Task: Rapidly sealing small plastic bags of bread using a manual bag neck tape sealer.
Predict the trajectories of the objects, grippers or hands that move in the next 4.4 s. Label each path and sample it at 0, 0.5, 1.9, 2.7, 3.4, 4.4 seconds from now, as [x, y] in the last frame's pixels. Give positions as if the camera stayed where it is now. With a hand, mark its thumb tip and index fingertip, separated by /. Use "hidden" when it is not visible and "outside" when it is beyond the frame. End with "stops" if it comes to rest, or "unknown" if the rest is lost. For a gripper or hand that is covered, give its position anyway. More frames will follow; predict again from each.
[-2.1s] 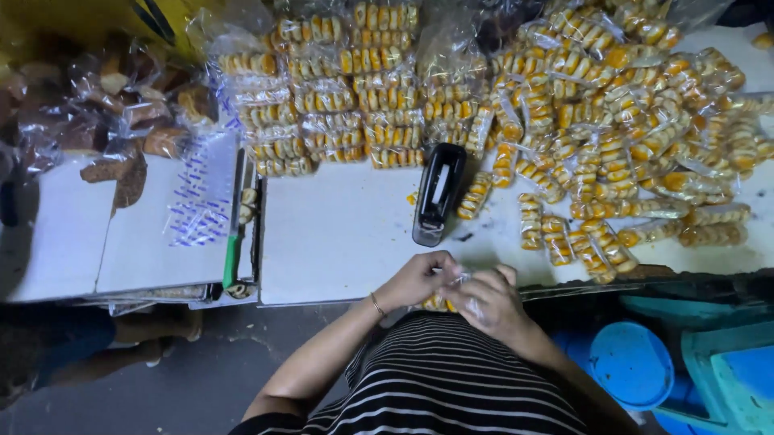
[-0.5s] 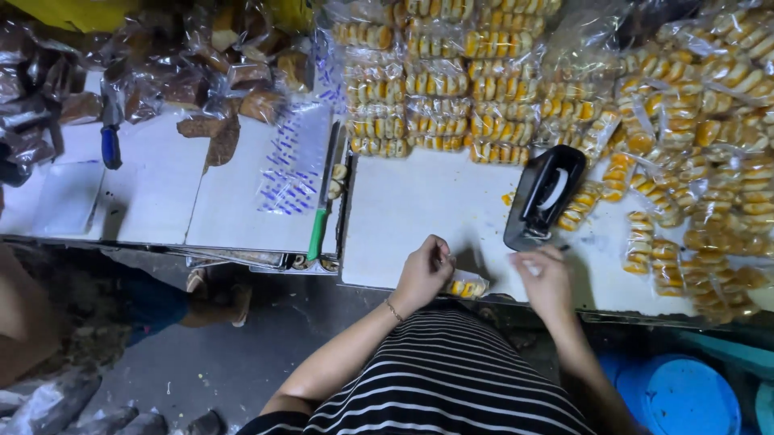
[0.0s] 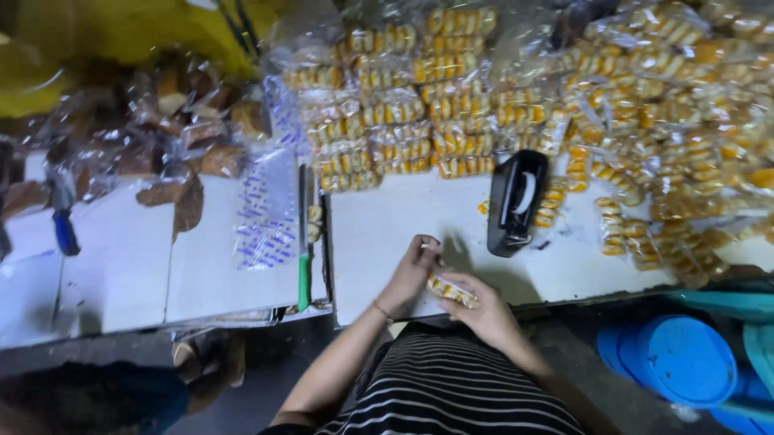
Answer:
clear bag of yellow pastries: [350, 181] [357, 175] [521, 340] [460, 295] [623, 105] hidden
clear bag of yellow pastries: [403, 164] [403, 164] [403, 164] [403, 164] [394, 153] [586, 330]
left hand: [428, 244]/[430, 236] [338, 165]/[339, 171] [508, 331]/[505, 330] [445, 272]/[435, 276] [376, 142]/[355, 142] [565, 318]/[569, 311]
right hand: [447, 299]/[447, 269] [536, 243]/[536, 231] [514, 329]/[513, 328] [508, 259]/[509, 259] [631, 188]/[665, 160] [555, 286]/[545, 268]

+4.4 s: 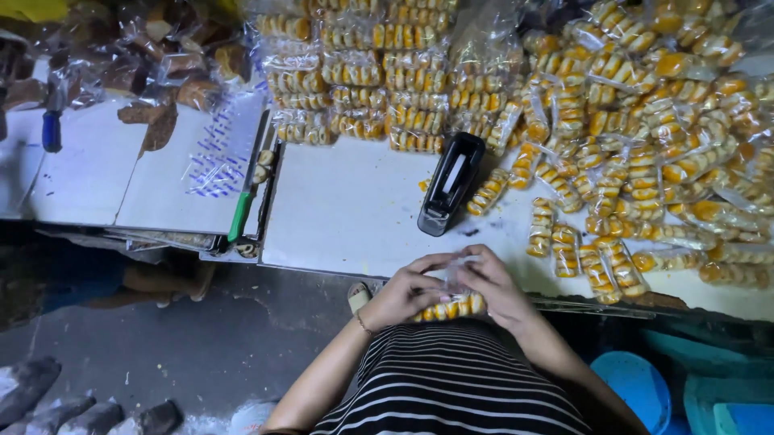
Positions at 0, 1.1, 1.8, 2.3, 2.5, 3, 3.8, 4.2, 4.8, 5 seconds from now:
clear bag of yellow pastries: [451, 306] [362, 260] [400, 252] [664, 38] hidden hidden hidden hidden hidden hidden
clear bag of yellow pastries: [417, 141] [417, 141] [417, 141] [415, 122] [448, 168] [430, 289] [371, 297] [391, 277] [456, 276] [467, 275]
left hand: [448, 297]/[453, 291] [375, 247]/[376, 236] [404, 224]/[413, 224] [405, 98]/[395, 108] [432, 169]/[425, 169] [431, 280]/[423, 273] [361, 275]/[356, 278] [376, 249]/[385, 233] [445, 256]/[450, 244] [436, 220]/[443, 202]
right hand: [457, 270]/[455, 252] [441, 203]/[449, 207] [411, 248]/[417, 234] [515, 206]/[523, 190] [476, 248]/[489, 219] [431, 279]/[433, 265] [373, 279]/[377, 286] [435, 210]/[441, 212] [458, 260]/[462, 248] [480, 272]/[487, 257]

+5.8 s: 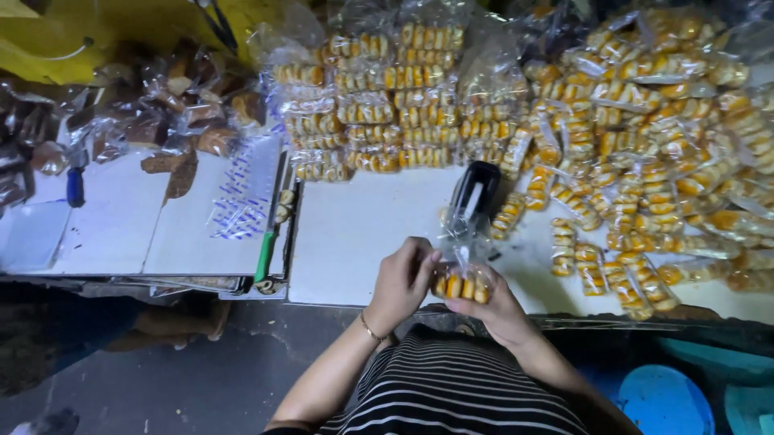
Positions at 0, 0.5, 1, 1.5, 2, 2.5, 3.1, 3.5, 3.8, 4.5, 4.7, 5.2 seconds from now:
clear bag of yellow pastries: [463, 283] [400, 307] [389, 333] [442, 324] [456, 306] [468, 310] [684, 120] hidden hidden hidden hidden hidden
clear bag of yellow pastries: [321, 170] [321, 170] [321, 170] [321, 170] [321, 170] [321, 170] [333, 187] [376, 309] [422, 312] [476, 348] [473, 343] [439, 311]
left hand: [436, 254]/[431, 254] [395, 290]/[391, 293] [396, 323]/[400, 311] [431, 306]/[427, 297] [441, 290]/[437, 280] [410, 244]/[421, 242] [333, 186]/[332, 193] [398, 292]/[406, 286] [424, 314]/[424, 307] [468, 338]/[461, 338] [457, 325]/[452, 312] [423, 291]/[420, 279]
right hand: [444, 306]/[454, 267] [395, 290]/[400, 285] [405, 327]/[403, 313] [447, 276]/[465, 276] [462, 278]/[466, 278] [465, 323]/[466, 305] [501, 242]/[538, 230] [383, 314]/[399, 281] [436, 292]/[434, 287] [475, 338]/[475, 342] [468, 313]/[476, 310] [461, 270]/[466, 267]

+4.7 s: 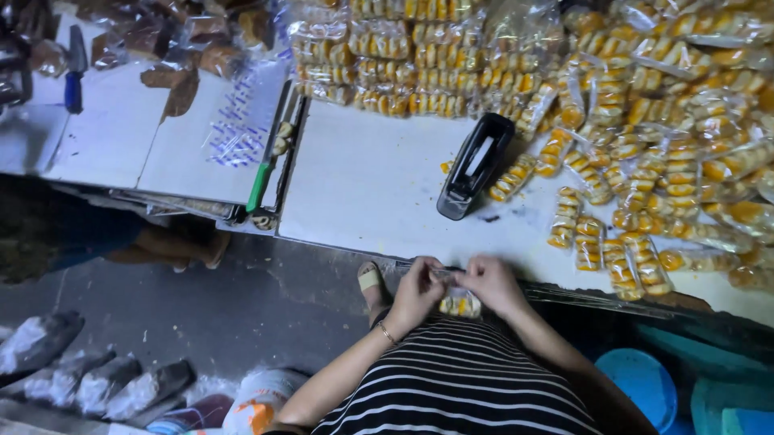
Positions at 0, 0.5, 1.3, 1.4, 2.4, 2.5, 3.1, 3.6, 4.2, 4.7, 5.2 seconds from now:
clear bag of yellow pastries: [458, 302] [429, 265] [626, 120] hidden hidden hidden hidden hidden hidden hidden hidden
clear bag of yellow pastries: [383, 103] [383, 103] [386, 107] [384, 111] [471, 295] [470, 301] [445, 283] [397, 247] [396, 232] [601, 180] hidden
left hand: [445, 282]/[442, 269] [416, 244]/[414, 232] [372, 100]/[369, 100] [378, 103]/[380, 108] [476, 284]/[478, 281] [471, 286]/[475, 280] [434, 266]/[431, 255] [392, 224]/[393, 212] [348, 42]/[306, 22] outside outside
right hand: [459, 273]/[468, 271] [459, 229]/[464, 227] [578, 188]/[608, 167] [511, 179]/[530, 158] [471, 269]/[475, 253] [475, 277]/[477, 267] [448, 262]/[462, 260] [445, 230]/[447, 231] [396, 243]/[408, 228] [571, 215]/[598, 209] [473, 277]/[473, 268]

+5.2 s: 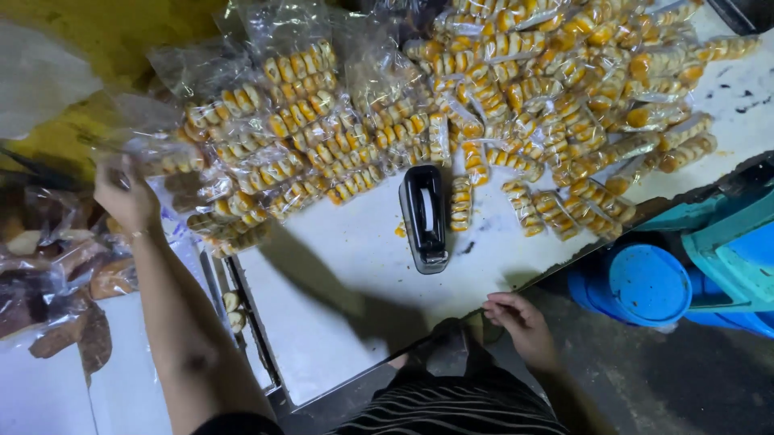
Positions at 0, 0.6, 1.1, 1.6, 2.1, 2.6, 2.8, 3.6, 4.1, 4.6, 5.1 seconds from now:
clear bag of yellow pastries: [167, 157] [449, 341] [513, 330] [485, 337] [429, 327] [401, 315] [403, 310] [604, 29] hidden hidden hidden
clear bag of yellow pastries: hidden hidden hidden hidden hidden hidden hidden [362, 171] [496, 321] [474, 342] [441, 338]
left hand: [128, 156]/[114, 164] [449, 323]/[447, 316] [508, 330]/[510, 326] [473, 330]/[469, 331] [410, 314]/[406, 322] [382, 311]/[384, 296] [383, 281]/[389, 278] [331, 189]/[331, 179] [488, 307]/[483, 310] [481, 337]/[468, 320] [431, 324]/[422, 332]
right hand: [494, 308]/[486, 297] [457, 345]/[454, 336] [493, 303]/[484, 286] [478, 325]/[479, 323] [420, 237]/[427, 234] [396, 302]/[394, 288] [391, 317]/[392, 292] [500, 210]/[530, 157] [480, 306]/[479, 296] [475, 326]/[466, 316] [434, 316]/[446, 322]

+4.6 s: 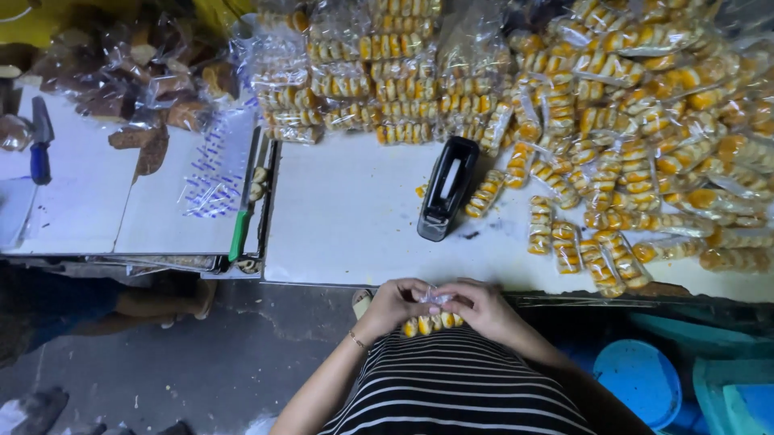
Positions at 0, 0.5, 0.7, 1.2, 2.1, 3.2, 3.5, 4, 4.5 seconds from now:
clear bag of yellow pastries: [433, 319] [409, 305] [393, 278] [399, 255] hidden hidden hidden hidden hidden
clear bag of yellow pastries: hidden hidden hidden hidden [443, 225] [430, 318] [413, 298] [375, 259] [414, 251]
left hand: [441, 317]/[438, 298] [406, 286]/[395, 289] [382, 254]/[371, 254] [385, 237]/[384, 234] [416, 197]/[421, 183] [420, 313]/[417, 309] [401, 285]/[396, 276] [367, 241]/[365, 231] [416, 192]/[424, 186]
right hand: [442, 307]/[439, 295] [413, 285]/[422, 297] [447, 207]/[454, 214] [402, 247]/[406, 240] [447, 246]/[475, 205] [433, 306]/[432, 307] [420, 269]/[441, 267] [441, 245]/[444, 247] [398, 254]/[414, 238]

